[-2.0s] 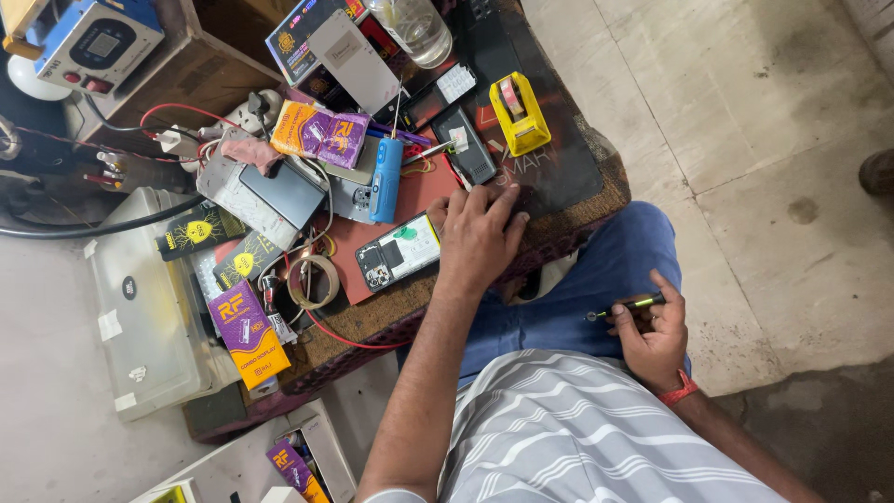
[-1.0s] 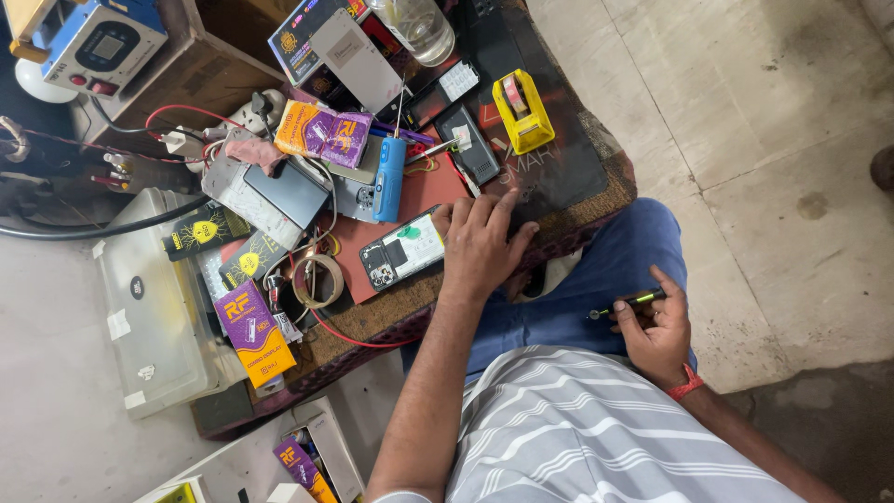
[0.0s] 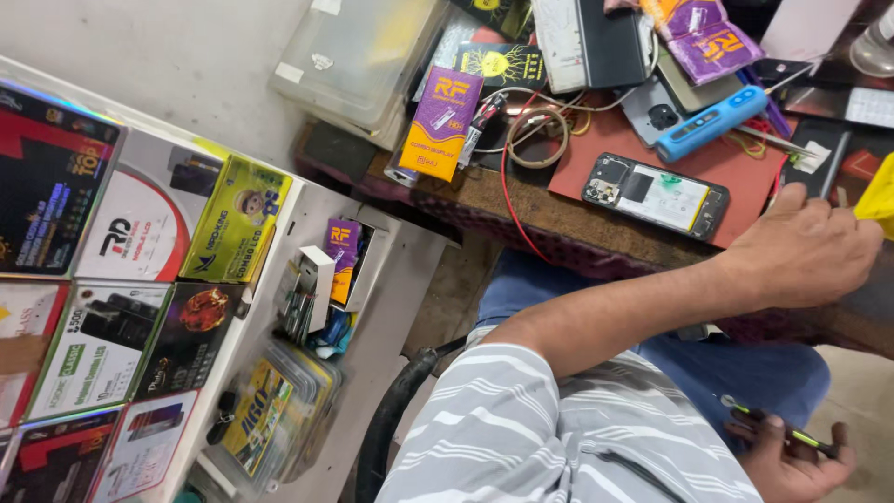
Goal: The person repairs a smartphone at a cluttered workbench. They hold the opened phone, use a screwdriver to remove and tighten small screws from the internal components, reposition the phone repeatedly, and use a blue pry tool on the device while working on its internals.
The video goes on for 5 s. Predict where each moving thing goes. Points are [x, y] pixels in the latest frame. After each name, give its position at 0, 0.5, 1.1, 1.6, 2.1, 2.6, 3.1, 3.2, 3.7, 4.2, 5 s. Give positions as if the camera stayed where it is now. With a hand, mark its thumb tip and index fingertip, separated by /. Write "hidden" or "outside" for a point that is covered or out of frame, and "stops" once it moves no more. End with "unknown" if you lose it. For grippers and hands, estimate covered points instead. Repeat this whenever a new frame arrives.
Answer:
black and green screwdriver: [782, 430] [788, 355] [712, 301] [725, 311] [711, 310] [726, 319] [751, 314] [780, 293] [776, 254] [764, 257] [756, 237]
left hand: [867, 253]/[852, 244] [714, 244]/[698, 267] [639, 279]/[646, 281] [638, 278]/[645, 281] [638, 285]/[643, 286] [644, 289]/[652, 288] [658, 287]/[667, 272] [661, 284]/[667, 246] [652, 248]/[673, 233] [656, 248]/[674, 232] [654, 241]/[671, 229]
right hand: [780, 406]/[858, 415] [800, 354]/[796, 357] [669, 293]/[728, 295] [684, 303]/[774, 310] [674, 305]/[766, 309] [680, 306]/[812, 325] [703, 297]/[847, 318] [730, 275]/[878, 293] [735, 246]/[815, 234] [729, 247]/[799, 241] [743, 227]/[789, 197]

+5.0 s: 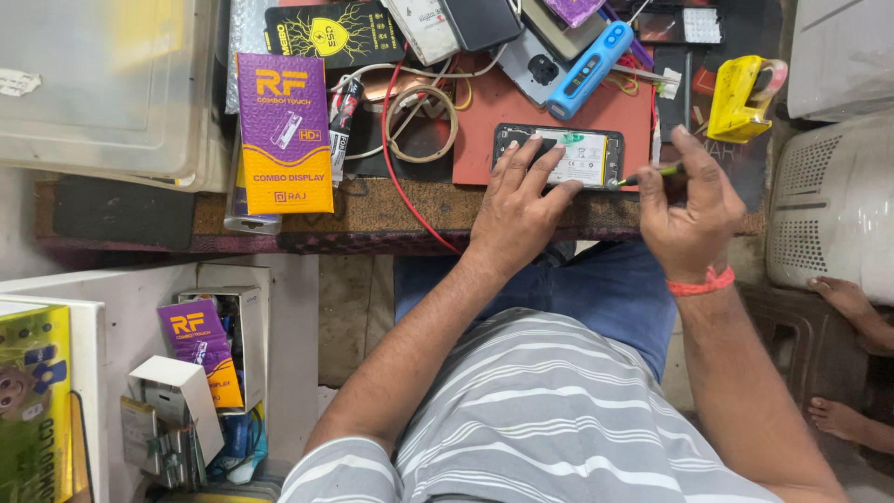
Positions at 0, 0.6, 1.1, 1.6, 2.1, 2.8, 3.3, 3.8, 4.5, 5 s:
black and green screwdriver: [657, 173] [660, 177] [657, 178] [658, 173] [655, 174] [704, 320] [712, 296] [745, 270] [769, 269] [751, 256]
left hand: [560, 199]/[571, 182] [557, 198]/[572, 183] [558, 199]/[573, 183] [560, 197]/[573, 182] [557, 198]/[567, 179] [677, 196]/[671, 187] [664, 179]/[657, 172] [655, 134]/[642, 149] [674, 183]/[672, 171] [650, 230]/[654, 224]
right hand: [641, 166]/[678, 129] [652, 168]/[683, 141] [636, 165]/[682, 136] [643, 167]/[681, 130] [629, 173]/[685, 129] [694, 313]/[744, 308] [703, 293]/[753, 281] [747, 272]/[780, 254] [740, 257]/[833, 267] [702, 247]/[832, 251]

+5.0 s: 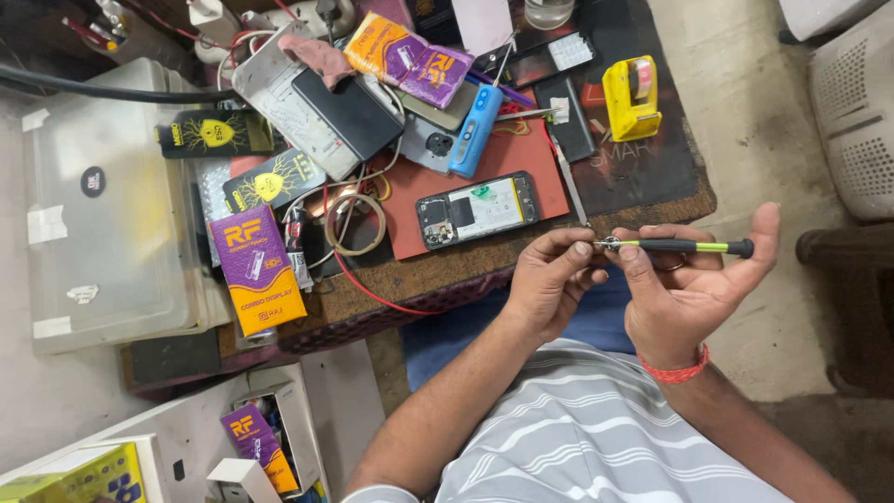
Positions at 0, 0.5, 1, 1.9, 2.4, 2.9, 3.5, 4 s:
black and green screwdriver: [677, 246] [650, 251] [622, 240] [605, 166] [600, 164] [598, 167] [552, 180] [553, 186]
left hand: [583, 246]/[588, 238] [571, 253]/[576, 243] [554, 250]/[558, 239] [523, 262]/[516, 253] [526, 265]/[519, 254] [528, 265]/[521, 253] [528, 264]/[521, 252] [522, 261]/[515, 240]
right hand: [629, 251]/[754, 219] [609, 257]/[727, 224] [587, 247]/[685, 207] [576, 171]/[633, 122] [574, 176]/[625, 122] [572, 177]/[622, 126] [540, 192]/[562, 143] [549, 181]/[561, 144]

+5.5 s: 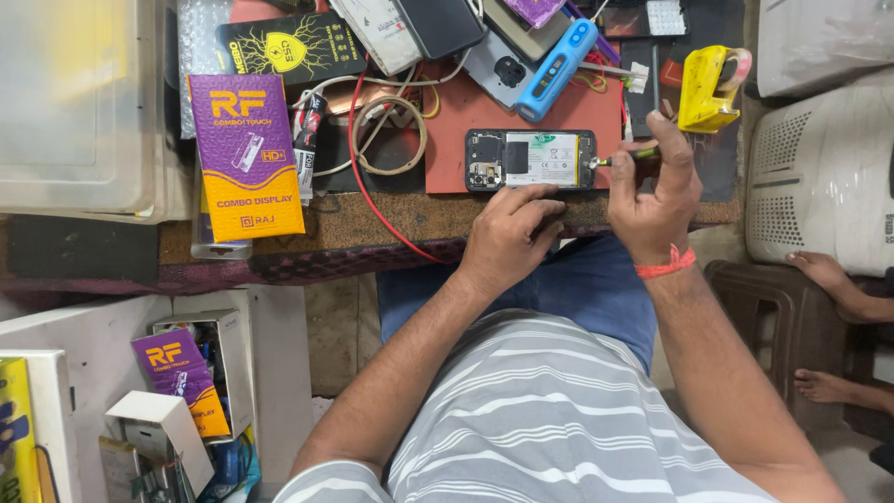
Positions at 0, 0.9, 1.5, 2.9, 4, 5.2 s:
black and green screwdriver: [633, 155] [766, 252] [749, 293] [688, 230] [673, 227] [640, 136]
left hand: [557, 227]/[558, 206] [651, 193]/[647, 183] [646, 160]/[640, 159] [573, 191]/[590, 186] [568, 204]/[584, 194] [526, 198]/[527, 178]
right hand: [616, 151]/[666, 112] [752, 242]/[826, 247] [739, 283]/[792, 284] [629, 227]/[804, 224] [619, 221]/[763, 213] [614, 143]/[678, 105]

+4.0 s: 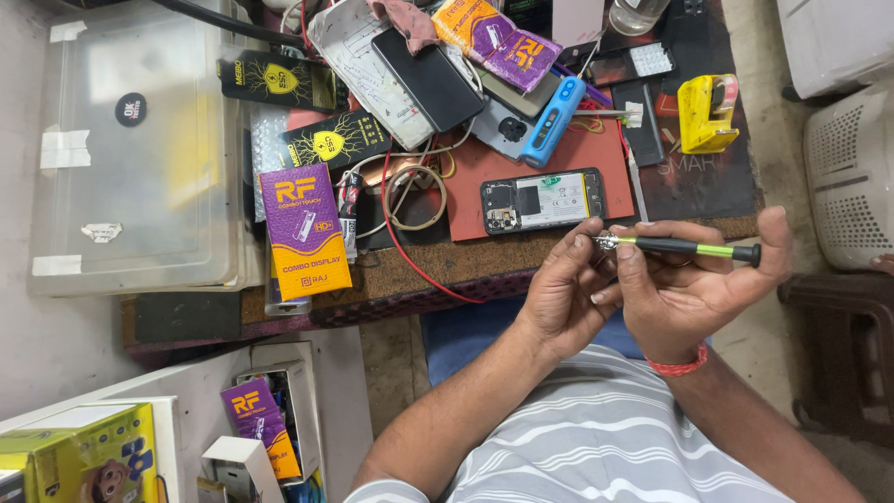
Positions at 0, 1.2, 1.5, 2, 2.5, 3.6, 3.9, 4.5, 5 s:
black and green screwdriver: [680, 247] [644, 166] [650, 155] [631, 157] [620, 144] [615, 142] [621, 147] [615, 148] [814, 228]
left hand: [581, 237]/[595, 227] [546, 236]/[544, 218] [547, 236]/[545, 217] [548, 235]/[546, 217] [548, 237]/[546, 218] [547, 236]/[546, 218] [547, 237]/[545, 219] [539, 239]/[538, 219] [674, 218]/[669, 200]
right hand: [630, 248]/[761, 225] [623, 176]/[673, 135] [624, 162]/[679, 124] [609, 164]/[653, 123] [619, 137]/[645, 87] [610, 149]/[623, 97] [609, 140]/[629, 93] [601, 156]/[616, 102] [795, 218]/[887, 212]

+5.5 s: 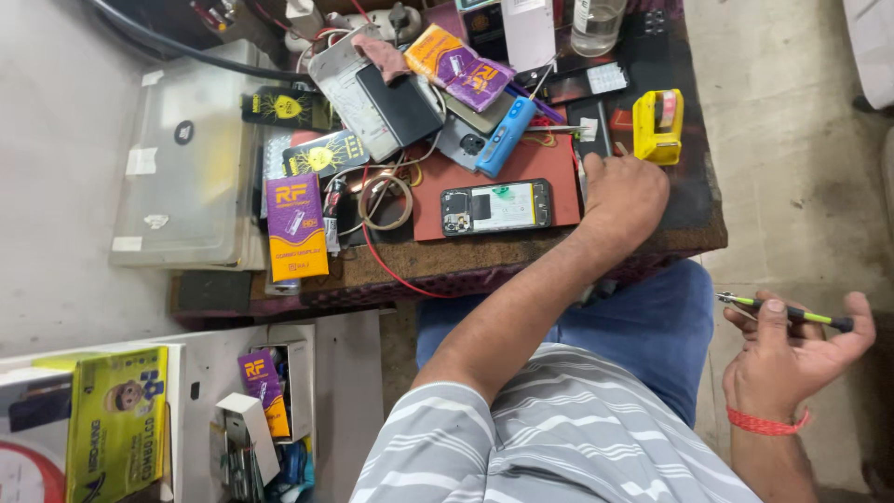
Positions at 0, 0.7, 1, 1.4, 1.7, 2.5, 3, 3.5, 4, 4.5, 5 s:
black and green screwdriver: [788, 312] [591, 241] [574, 243] [573, 244] [598, 241] [597, 185] [575, 177] [578, 177] [570, 175] [563, 181] [579, 180]
left hand: [645, 183]/[638, 184] [519, 245]/[526, 247] [517, 247]/[524, 250] [520, 247]/[526, 247] [535, 244]/[545, 239] [522, 253]/[515, 220] stops
right hand: [767, 309]/[844, 301] [552, 246]/[658, 210] [543, 252]/[621, 214] [542, 245]/[615, 214] [563, 245]/[646, 214] [574, 190]/[613, 153] [565, 188]/[587, 140] [571, 175]/[585, 135] [561, 172]/[580, 131] [557, 184]/[570, 148] [570, 181]/[591, 140]

